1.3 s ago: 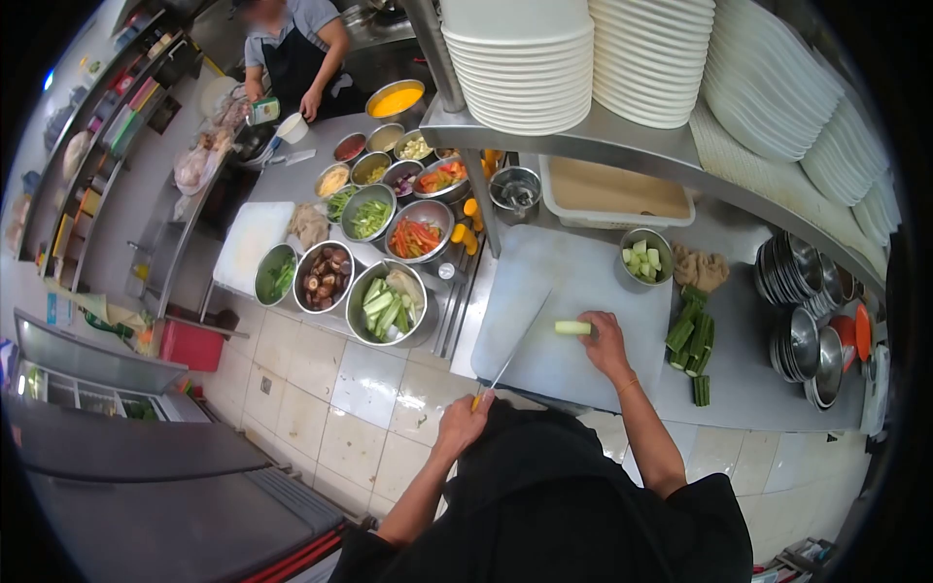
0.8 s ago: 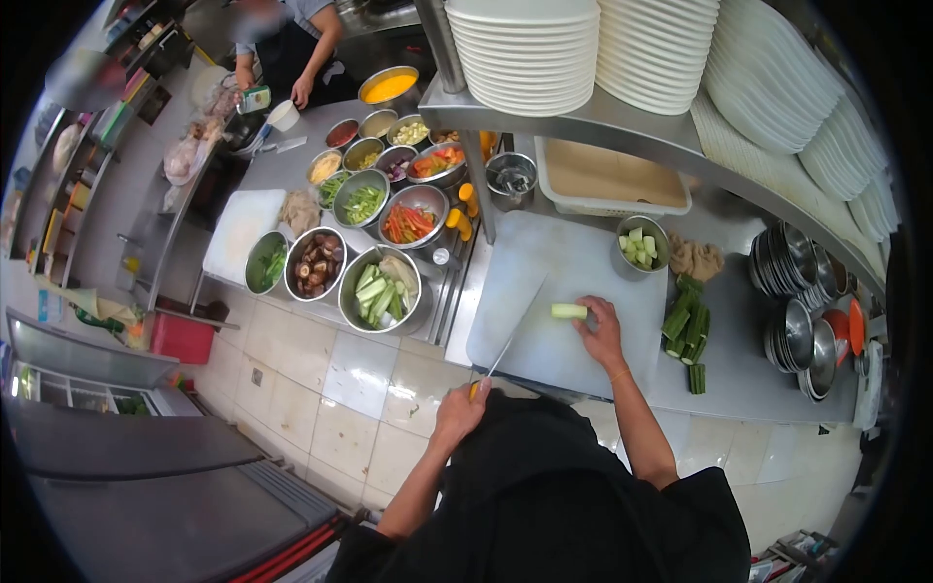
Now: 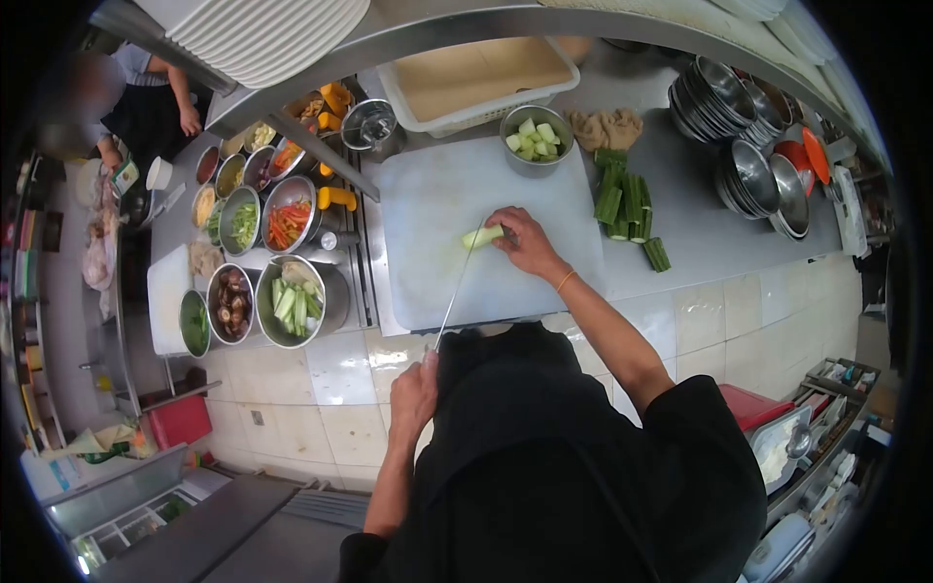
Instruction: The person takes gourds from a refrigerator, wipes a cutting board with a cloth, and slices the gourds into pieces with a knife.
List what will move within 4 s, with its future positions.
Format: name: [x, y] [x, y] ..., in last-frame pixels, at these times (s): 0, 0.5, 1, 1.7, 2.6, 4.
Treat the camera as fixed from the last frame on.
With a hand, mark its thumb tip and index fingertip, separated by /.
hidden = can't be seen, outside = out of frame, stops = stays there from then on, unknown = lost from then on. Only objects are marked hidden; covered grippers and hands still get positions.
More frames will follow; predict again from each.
large knife with yellow handle: [452, 300] [451, 297] [451, 296] [471, 296] [414, 261] [471, 243]
peeled pale green gourd piece: [484, 236] [483, 235] [485, 236] [495, 237] [456, 234] hidden
green and white tin can: [124, 176] [124, 176] [124, 176] [124, 176] [124, 176] [161, 295]
left hand: [430, 353]/[427, 378] [427, 352]/[421, 379] [427, 350]/[420, 378] [448, 350]/[447, 382] [418, 300]/[403, 325] [162, 285]/[142, 304]
right hand: [498, 244]/[490, 227] [499, 243]/[490, 228] [499, 243]/[489, 227] [499, 252]/[504, 233] [461, 244]/[453, 225] [522, 159]/[533, 142]

